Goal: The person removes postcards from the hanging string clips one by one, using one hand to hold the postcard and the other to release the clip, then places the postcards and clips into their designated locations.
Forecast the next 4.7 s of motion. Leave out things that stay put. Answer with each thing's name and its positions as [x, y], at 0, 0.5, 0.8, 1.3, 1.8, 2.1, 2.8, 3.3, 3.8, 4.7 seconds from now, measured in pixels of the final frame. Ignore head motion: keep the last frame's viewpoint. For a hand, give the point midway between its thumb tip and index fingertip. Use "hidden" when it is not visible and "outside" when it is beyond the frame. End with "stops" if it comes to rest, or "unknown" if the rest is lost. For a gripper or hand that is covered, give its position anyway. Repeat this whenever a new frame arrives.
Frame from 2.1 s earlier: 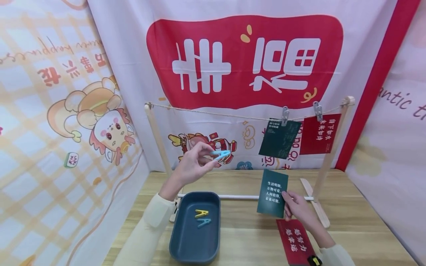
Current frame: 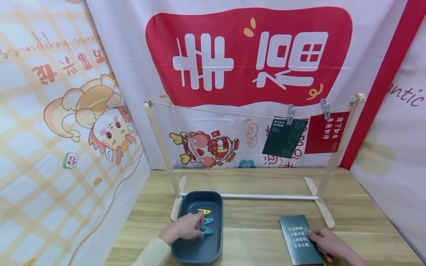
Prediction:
left hand: [200, 230] [199, 230] [200, 228] [202, 218] [213, 204] [218, 194] [234, 157] [251, 131] [260, 121] [285, 107]
right hand: [304, 237] [305, 238] [305, 237] [301, 228] [296, 208] [294, 202] [295, 167] [293, 153] [293, 148] [289, 145]

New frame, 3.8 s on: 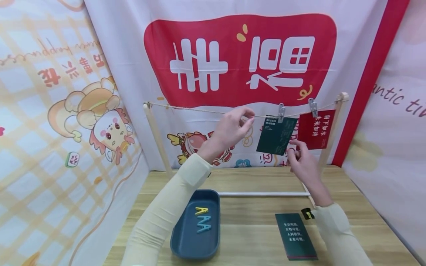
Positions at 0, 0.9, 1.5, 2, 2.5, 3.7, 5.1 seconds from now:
green postcard with small corner text: [276, 135] [276, 135] [277, 137] [277, 137] [277, 137] [273, 166] [281, 204]
gray clothespin: [281, 113] [281, 113] hidden hidden hidden [267, 101] [199, 153]
left hand: [253, 119] [275, 106] [282, 110] [285, 110] [286, 109] [266, 99] [193, 156]
right hand: [285, 145] [280, 142] [280, 143] [281, 144] [281, 145] [279, 171] [288, 206]

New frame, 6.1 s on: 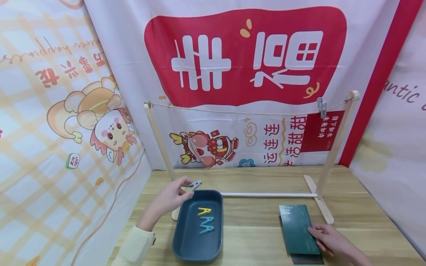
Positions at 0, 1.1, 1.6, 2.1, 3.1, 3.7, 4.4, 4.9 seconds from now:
green postcard with small corner text: [298, 229] [299, 235] [299, 239] stops
gray clothespin: [194, 185] [206, 229] [205, 237] stops
left hand: [191, 189] [202, 232] [201, 237] [200, 234] [216, 202] [229, 172] [269, 137] [290, 117]
right hand: [308, 234] [307, 236] [307, 238] [307, 238] [320, 184] [331, 159] [334, 134] [334, 132]

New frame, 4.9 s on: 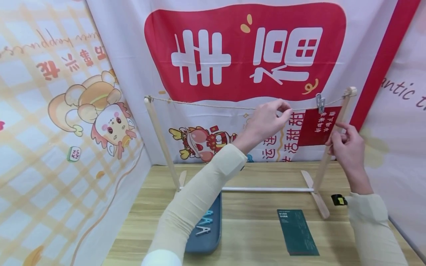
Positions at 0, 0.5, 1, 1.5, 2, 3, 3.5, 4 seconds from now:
gray clothespin: [320, 103] [320, 103] [320, 100] [323, 99] [323, 101] [326, 101] [319, 81] [297, 93]
red postcard with white text: [319, 126] [319, 126] [318, 128] [316, 128] [317, 129] [317, 130] [314, 136] [305, 146]
left hand: [289, 112] [307, 103] [320, 106] [322, 105] [322, 107] [322, 96] [323, 86] [301, 97]
right hand: [331, 128] [328, 125] [327, 125] [321, 131] [322, 131] [322, 133] [320, 141] [312, 149]

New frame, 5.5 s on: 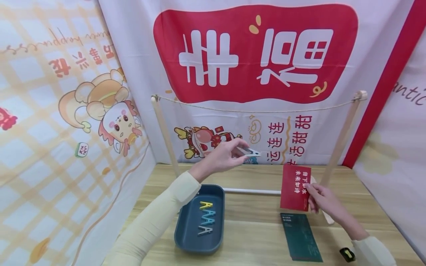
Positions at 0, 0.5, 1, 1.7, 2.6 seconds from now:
gray clothespin: [250, 152] [233, 175] [214, 195] [207, 233] [205, 242]
red postcard with white text: [296, 188] [296, 206] [299, 221] [302, 230] [299, 236]
left hand: [245, 154] [225, 176] [208, 195] [201, 232] [200, 238]
right hand: [302, 191] [301, 207] [306, 222] [308, 230] [303, 234]

